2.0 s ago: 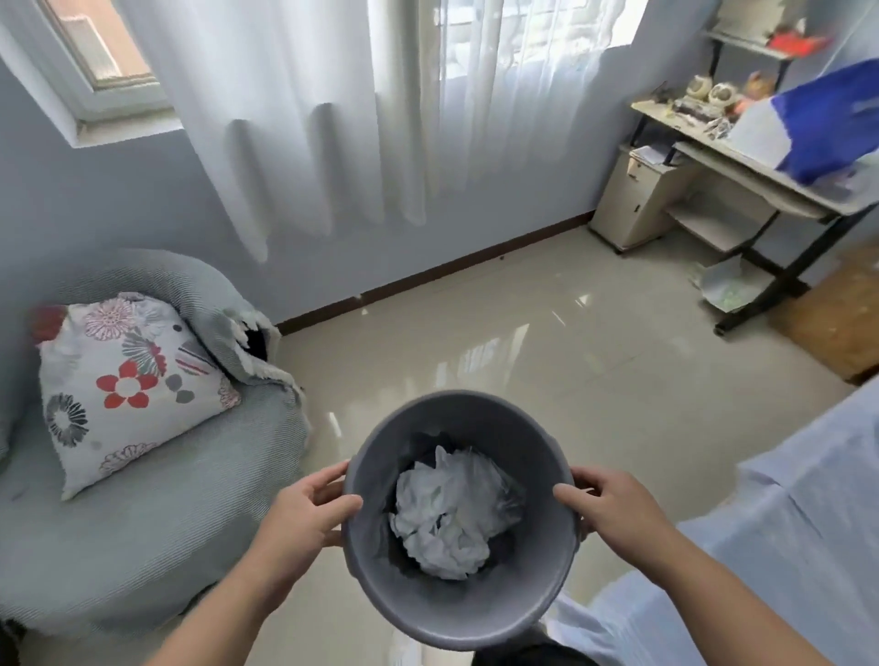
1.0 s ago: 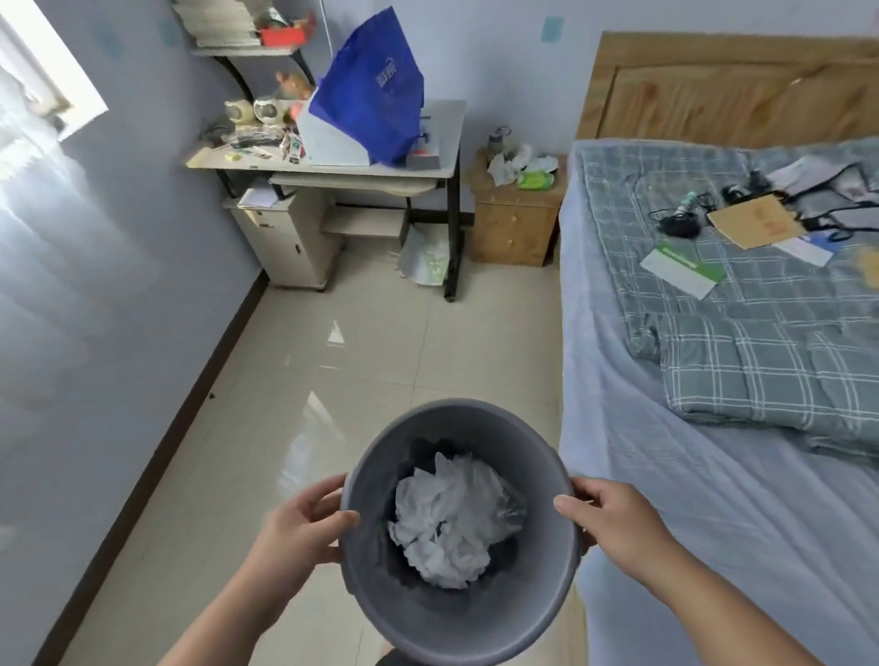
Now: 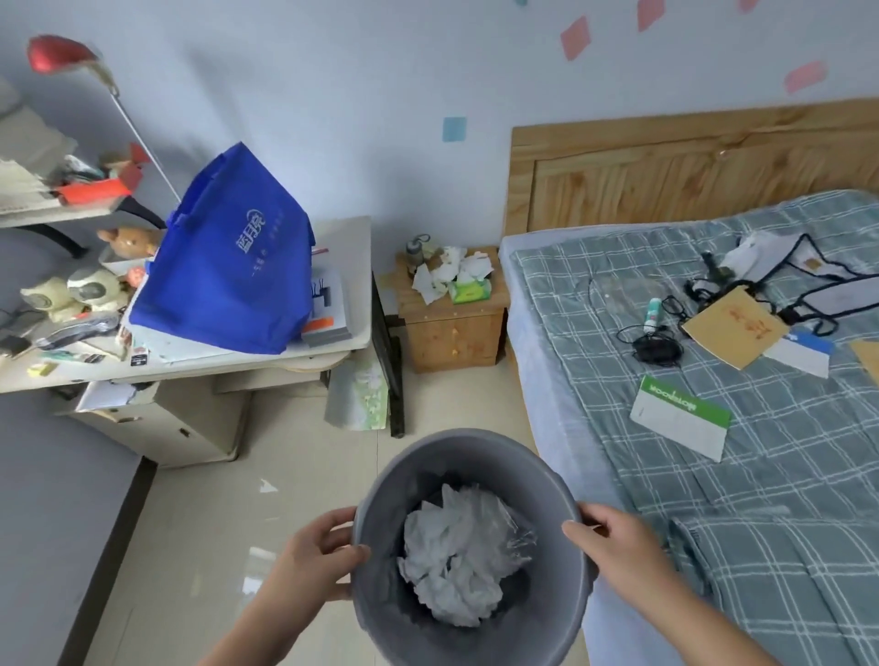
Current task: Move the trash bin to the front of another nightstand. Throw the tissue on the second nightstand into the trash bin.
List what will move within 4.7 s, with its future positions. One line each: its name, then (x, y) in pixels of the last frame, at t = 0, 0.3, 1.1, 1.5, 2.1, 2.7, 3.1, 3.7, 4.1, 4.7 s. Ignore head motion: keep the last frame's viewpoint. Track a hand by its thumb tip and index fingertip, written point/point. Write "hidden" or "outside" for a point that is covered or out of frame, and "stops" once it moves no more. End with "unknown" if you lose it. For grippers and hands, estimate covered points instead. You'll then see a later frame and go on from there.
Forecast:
gray round trash bin: (472, 553) (467, 430) (466, 297) (460, 302) (457, 367) stops
left hand: (362, 561)/(369, 522) (375, 439)/(384, 412) (412, 297)/(414, 285) (419, 299)/(418, 286) (422, 371)/(420, 366) (427, 365)/(420, 360) (431, 305)/(431, 303) (429, 274)/(414, 263) (431, 284)/(427, 281) (418, 271)/(421, 267)
right hand: (567, 531)/(551, 525) (545, 402)/(532, 398) (518, 279)/(511, 277) (503, 294)/(502, 300) (488, 354)/(488, 360) (490, 359)/(489, 363) (475, 313)/(471, 315) (448, 262)/(448, 258) (443, 279)/(440, 270) (457, 250)/(454, 251)

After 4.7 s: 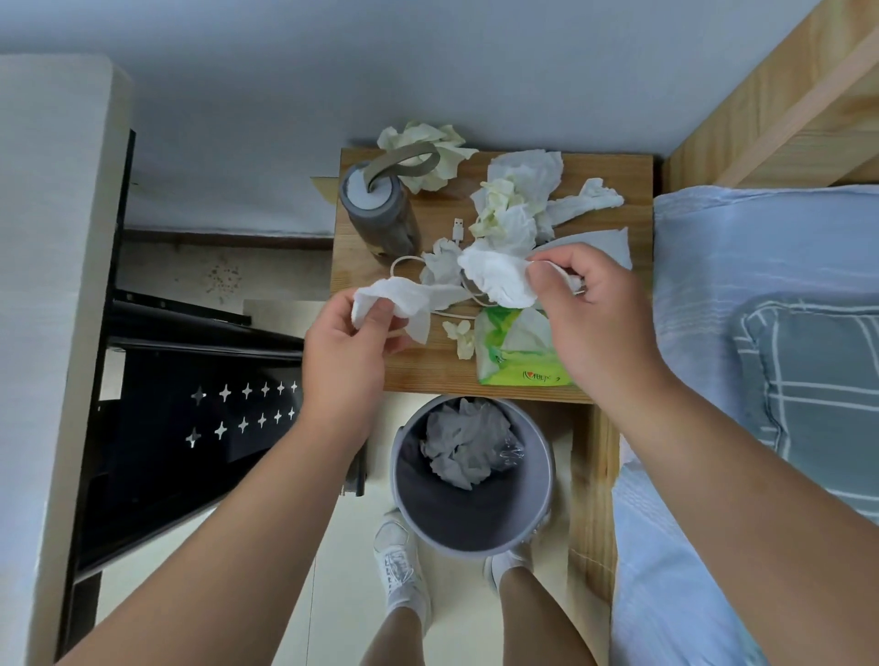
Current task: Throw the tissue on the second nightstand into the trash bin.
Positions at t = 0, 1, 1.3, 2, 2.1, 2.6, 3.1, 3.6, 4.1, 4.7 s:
long folded white tissue: (401, 302) (457, 478) (440, 479) hidden hidden hidden hidden hidden hidden hidden
crumpled white tissue: (497, 273) (496, 463) (472, 435) (472, 435) (472, 435) (472, 435) (472, 435) (472, 435) (472, 435) hidden
small yellowish tissue scrap: (460, 336) (460, 336) (460, 336) (460, 336) (460, 336) (468, 296) (462, 310) (426, 450) (440, 482) hidden
wrinkled white tissue wad: (512, 231) (512, 231) (512, 231) (512, 231) (512, 231) (522, 244) (537, 281) (510, 456) (481, 487) hidden
large flat white tissue sheet: (597, 251) (597, 251) (597, 251) (597, 251) (597, 251) (597, 251) (562, 280) (568, 370) (483, 438) (483, 438)
left hand: (381, 303)/(392, 294) (449, 487)/(448, 472) (443, 485)/(441, 470) (473, 335)/(468, 293) (469, 337)/(471, 304) (469, 300)/(467, 286) (461, 316)/(450, 303) (416, 451)/(413, 443) (437, 482)/(434, 473) (445, 466)/(449, 459)
right hand: (538, 262)/(526, 263) (531, 487)/(525, 498) (527, 477)/(524, 500) (533, 239)/(537, 215) (512, 234)/(531, 203) (538, 242)/(547, 233) (566, 281)/(583, 282) (539, 459)/(549, 465) (501, 486)/(500, 489) (500, 467)/(500, 464)

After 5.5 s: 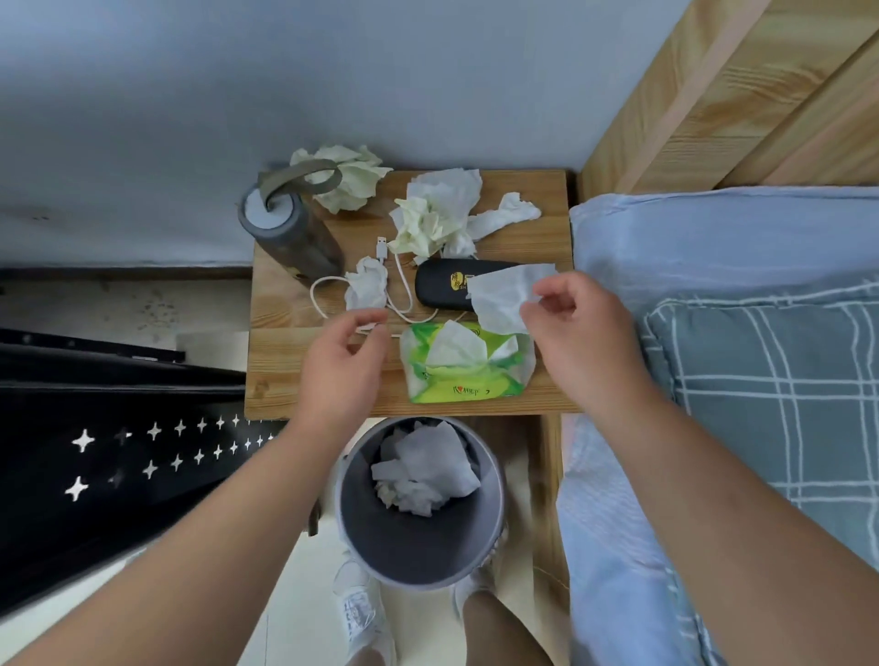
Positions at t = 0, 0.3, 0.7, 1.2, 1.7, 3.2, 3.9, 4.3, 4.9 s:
small flat white tissue sheet: (508, 295) (500, 296) (509, 296) (504, 313) (466, 496) hidden hidden hidden hidden
small crumpled white tissue: (367, 284) (371, 288) (376, 285) (376, 306) (392, 490) hidden hidden hidden hidden
creased white tissue sheet: (449, 196) (449, 196) (449, 196) (449, 196) (449, 196) (449, 196) (449, 196) (437, 205) (467, 215)
left hand: (378, 323)/(388, 312) (387, 299)/(379, 265) (385, 301)/(376, 273) (370, 320)/(373, 314) (390, 498)/(394, 491) (392, 441)/(402, 440) (455, 230)/(422, 174) (418, 253)/(404, 212) (409, 241)/(408, 215)
right hand: (526, 302)/(527, 286) (484, 319)/(517, 265) (530, 301)/(531, 286) (519, 314)/(516, 314) (477, 497)/(471, 514) (479, 465)/(451, 461) (498, 189)/(485, 168) (452, 216)/(441, 184) (490, 194)/(486, 199)

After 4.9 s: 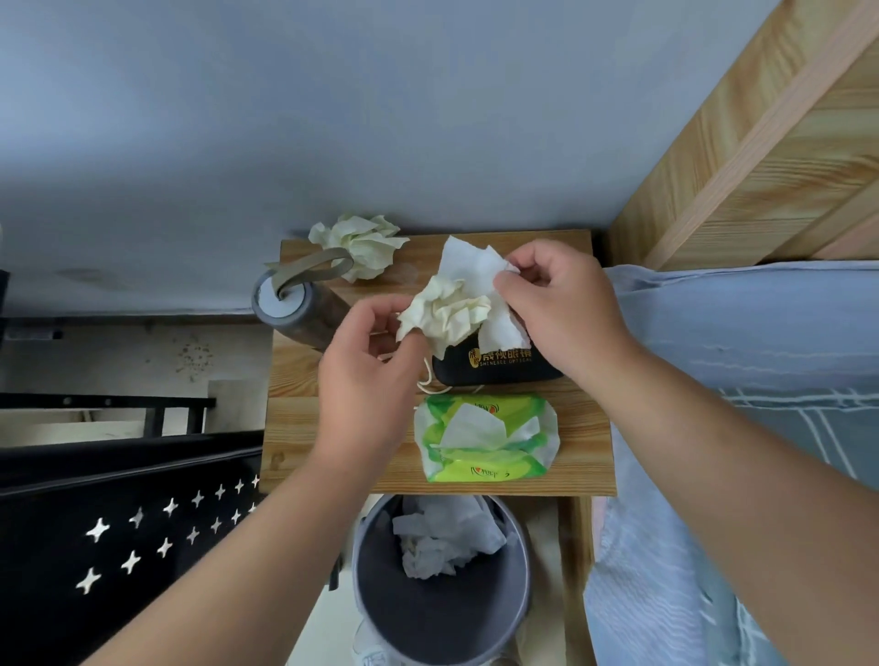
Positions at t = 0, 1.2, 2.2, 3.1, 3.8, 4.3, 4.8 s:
crumpled pale yellow tissue: (444, 313) (397, 548) (405, 531) stops
creased white tissue sheet: (483, 286) (455, 582) (455, 528) stops
large pale yellow tissue ball: (358, 244) (358, 244) (358, 244) (358, 244) (340, 237) (408, 263) (417, 447)
twisted white tissue strip: (518, 283) (518, 283) (518, 283) (497, 304) (496, 300) (497, 289) (462, 507)
left hand: (420, 328)/(418, 305) (362, 604)/(367, 582) (396, 584)/(401, 573) (426, 280)/(428, 232) (398, 260)/(408, 239) (430, 307)/(475, 272) (327, 543)/(315, 557)
right hand: (505, 274)/(500, 282) (468, 587)/(460, 587) (464, 555)/(462, 520) (512, 305)/(507, 275) (520, 295)/(515, 287) (510, 301)/(519, 304) (471, 541)/(486, 548)

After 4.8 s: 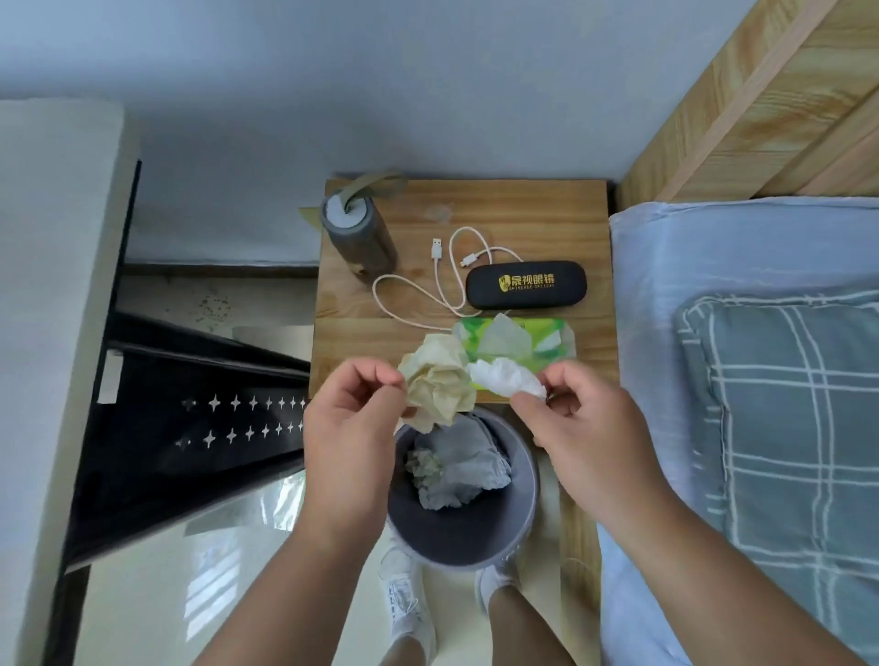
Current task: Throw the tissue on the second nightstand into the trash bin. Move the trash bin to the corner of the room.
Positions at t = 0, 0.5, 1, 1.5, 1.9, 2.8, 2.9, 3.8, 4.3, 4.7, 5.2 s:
gray round trash bin: (459, 488) (459, 488) (459, 488) (459, 488) (453, 488) outside outside hidden hidden hidden hidden
large pale yellow tissue ball: (438, 379) (427, 480) (438, 488) (446, 500) stops
twisted white tissue strip: (507, 378) (476, 482) (469, 483) hidden hidden hidden hidden hidden hidden hidden hidden
left hand: (400, 398)/(401, 391) (391, 507)/(398, 498) (430, 481)/(435, 474) (391, 455)/(389, 450) (386, 475)/(381, 453) outside outside unknown
right hand: (517, 396)/(529, 402) (483, 499)/(491, 504) (483, 475)/(483, 473) (529, 472)/(536, 463) (526, 493)/(531, 478) outside outside unknown

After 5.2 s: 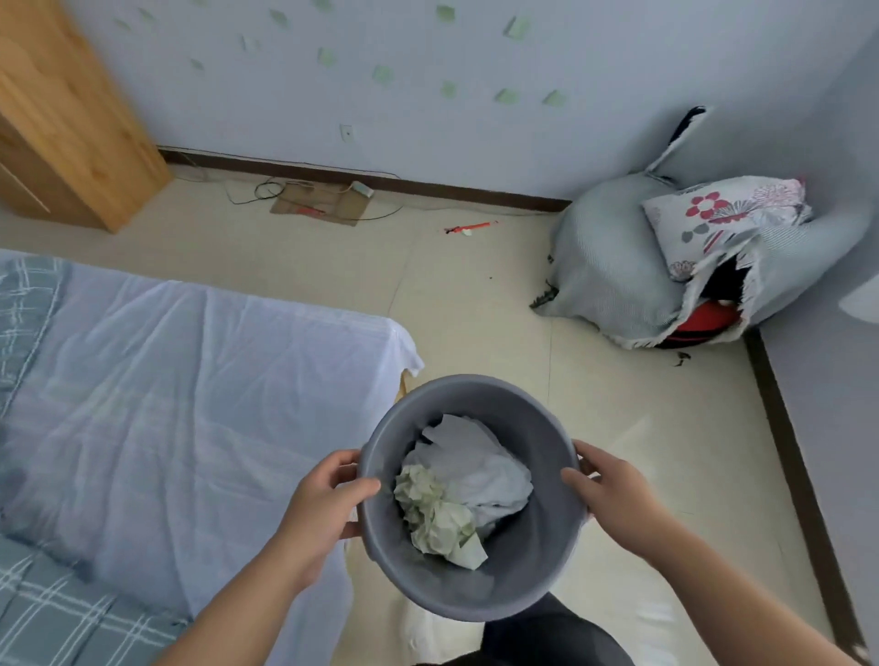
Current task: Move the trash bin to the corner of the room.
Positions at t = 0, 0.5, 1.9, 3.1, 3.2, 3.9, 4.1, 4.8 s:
gray round trash bin: (471, 497) (530, 321) (373, 106) (132, 86) (112, 79) outside outside outside
left hand: (374, 484)/(379, 459) (464, 305)/(468, 286) (332, 118)/(327, 114) (99, 96)/(92, 98) (80, 90)/(71, 90) outside outside outside
right hand: (567, 471)/(547, 453) (597, 317)/(586, 301) (398, 87)/(392, 85) (152, 76)/(140, 74) (131, 70)/(119, 66) outside outside outside

